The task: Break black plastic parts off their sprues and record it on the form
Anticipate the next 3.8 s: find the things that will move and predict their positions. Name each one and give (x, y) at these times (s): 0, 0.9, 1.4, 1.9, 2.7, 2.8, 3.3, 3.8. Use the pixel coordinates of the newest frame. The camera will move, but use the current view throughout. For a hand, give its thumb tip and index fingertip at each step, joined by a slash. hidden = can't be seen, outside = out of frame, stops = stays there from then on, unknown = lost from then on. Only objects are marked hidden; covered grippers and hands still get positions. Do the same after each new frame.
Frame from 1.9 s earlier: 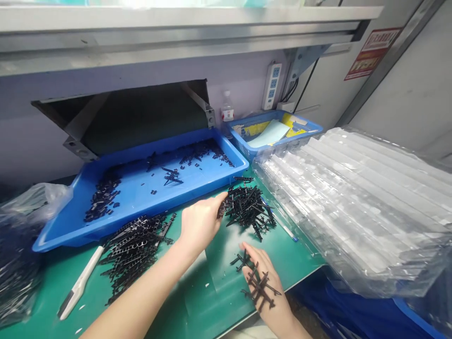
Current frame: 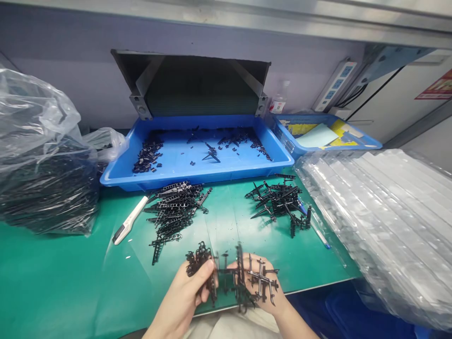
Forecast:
bunch of black plastic parts: (201, 263) (213, 254) (260, 218) (229, 209) (206, 257) (206, 259) (212, 273) (168, 202)
bunch of empty black sprues: (261, 281) (270, 273) hidden hidden (272, 274) (271, 273) (259, 275) (262, 266)
black sprue with parts: (230, 272) (239, 264) hidden hidden hidden hidden hidden hidden
black sprue with parts: hidden hidden hidden (253, 210) (244, 270) (244, 271) (239, 268) (240, 252)
left hand: (213, 259)/(208, 280) (227, 259)/(224, 264) (278, 226)/(265, 227) (250, 212)/(241, 213) (216, 254)/(218, 251) (217, 256)/(218, 254) (224, 274)/(228, 283) (169, 217)/(169, 209)
right hand: (236, 269)/(228, 277) (247, 267)/(245, 273) unknown

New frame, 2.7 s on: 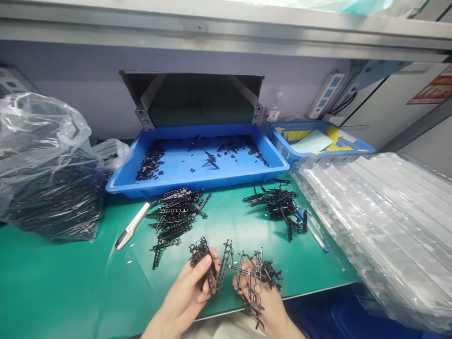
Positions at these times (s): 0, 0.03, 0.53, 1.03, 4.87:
bunch of black plastic parts: (203, 258) (203, 260) (209, 273) (168, 207) hidden
bunch of empty black sprues: (267, 275) (267, 274) (254, 276) (258, 268) hidden
black sprue with parts: (241, 271) (240, 272) (235, 269) (237, 254) hidden
left hand: (213, 255)/(215, 253) (213, 257)/(215, 256) (220, 273)/(224, 283) (169, 221)/(169, 213) (207, 253)/(207, 264)
right hand: (244, 271)/(240, 273) (243, 271)/(238, 273) (235, 268)/(235, 284) (244, 260)/(244, 281) (229, 268)/(218, 263)

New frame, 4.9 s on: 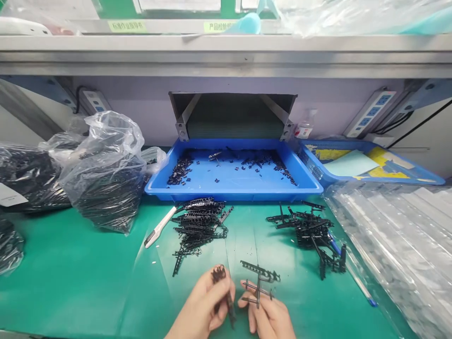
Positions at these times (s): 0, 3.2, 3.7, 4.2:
bunch of black plastic parts: (223, 287) hidden (232, 293) (226, 282)
bunch of empty black sprues: (258, 290) hidden (269, 323) (276, 309)

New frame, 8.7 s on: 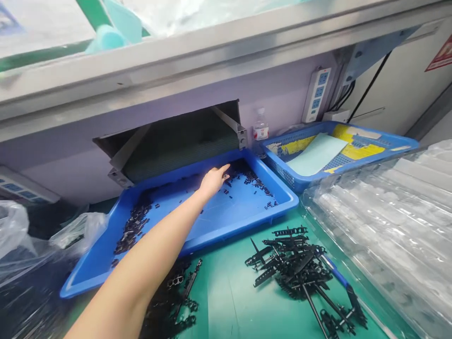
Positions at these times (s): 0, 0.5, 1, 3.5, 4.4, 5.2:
bunch of black plastic parts: hidden hidden (186, 329) outside outside outside
black sprue with parts: hidden hidden (217, 328) outside outside outside
left hand: (227, 177)/(229, 168) (214, 185)/(221, 180) (191, 326)/(192, 310) outside outside outside

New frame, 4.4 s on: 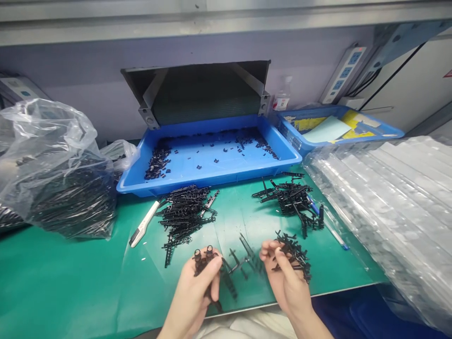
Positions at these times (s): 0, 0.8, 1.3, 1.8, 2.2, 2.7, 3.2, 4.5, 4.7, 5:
bunch of black plastic parts: (207, 266) (208, 276) (212, 275) (195, 250) (188, 194) hidden hidden hidden hidden hidden
bunch of empty black sprues: (292, 255) (256, 269) (260, 266) (265, 266) (263, 260) (273, 248) (277, 259) (257, 269) (251, 258) (247, 261)
black sprue with parts: (240, 260) (234, 275) hidden hidden hidden hidden hidden hidden hidden hidden
black sprue with parts: hidden hidden hidden hidden hidden hidden (277, 190) (234, 292) stops
left hand: (222, 254)/(222, 261) (214, 261)/(218, 268) (216, 264)/(217, 269) (200, 240)/(199, 244) (187, 191)/(184, 187) (212, 196)/(203, 180) (264, 192)/(264, 188) (219, 286)/(218, 278) (220, 296)/(224, 290) (218, 284)/(220, 293)
right hand: (277, 251)/(271, 248) (241, 273)/(236, 280) (241, 270)/(238, 260) (249, 264)/(246, 263) (248, 260)/(245, 270) (269, 250)/(253, 252) (276, 261)/(257, 264) (240, 273)/(232, 276) (237, 263)/(229, 273) (235, 268)/(228, 277)

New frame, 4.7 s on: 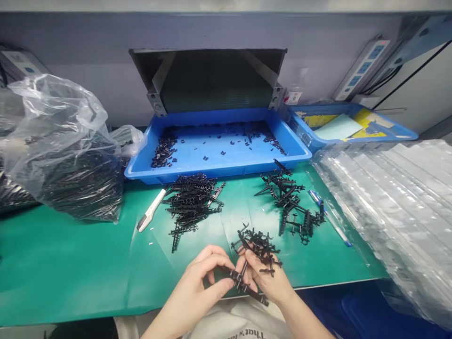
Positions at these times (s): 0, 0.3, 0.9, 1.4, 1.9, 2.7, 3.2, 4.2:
bunch of empty black sprues: (259, 248) (255, 250) (262, 242) (271, 258) (273, 239) (277, 243) hidden hidden
black sprue with parts: (244, 281) (242, 279) (243, 265) (243, 261) hidden hidden hidden hidden
pair of black plastic strips: hidden hidden (212, 252) (220, 254) (179, 212) hidden hidden hidden
left hand: (230, 281)/(233, 276) (229, 270)/(229, 278) (223, 252)/(221, 254) (230, 252)/(227, 256) (187, 214)/(177, 205) (194, 239)/(186, 226) (192, 253)/(187, 242) (265, 256)/(255, 257)
right hand: (246, 252)/(236, 260) (244, 256)/(235, 264) (253, 252)/(245, 253) (248, 259)/(241, 263) (265, 244)/(257, 245) (255, 241)/(246, 256) unknown

